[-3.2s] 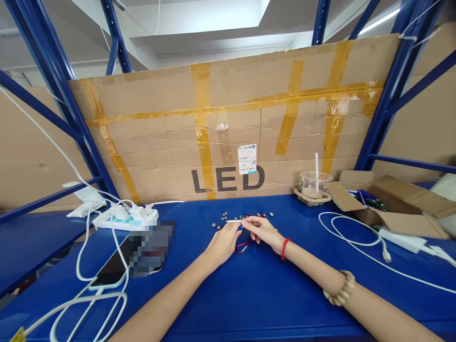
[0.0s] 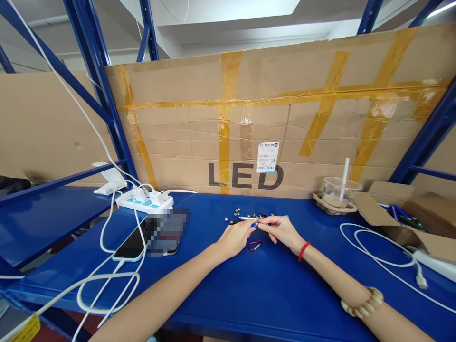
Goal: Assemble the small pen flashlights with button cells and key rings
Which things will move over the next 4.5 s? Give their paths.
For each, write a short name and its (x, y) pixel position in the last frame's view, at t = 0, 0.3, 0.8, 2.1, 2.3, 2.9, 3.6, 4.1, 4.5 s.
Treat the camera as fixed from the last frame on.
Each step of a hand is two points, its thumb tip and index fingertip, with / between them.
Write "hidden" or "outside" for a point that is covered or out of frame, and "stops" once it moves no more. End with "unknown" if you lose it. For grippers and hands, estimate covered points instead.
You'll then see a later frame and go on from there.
right hand: (258, 225)/(255, 224) (258, 227)/(257, 227) (258, 225)/(255, 224) (258, 225)/(260, 230) (257, 224)/(260, 230) (256, 226)/(261, 233) stops

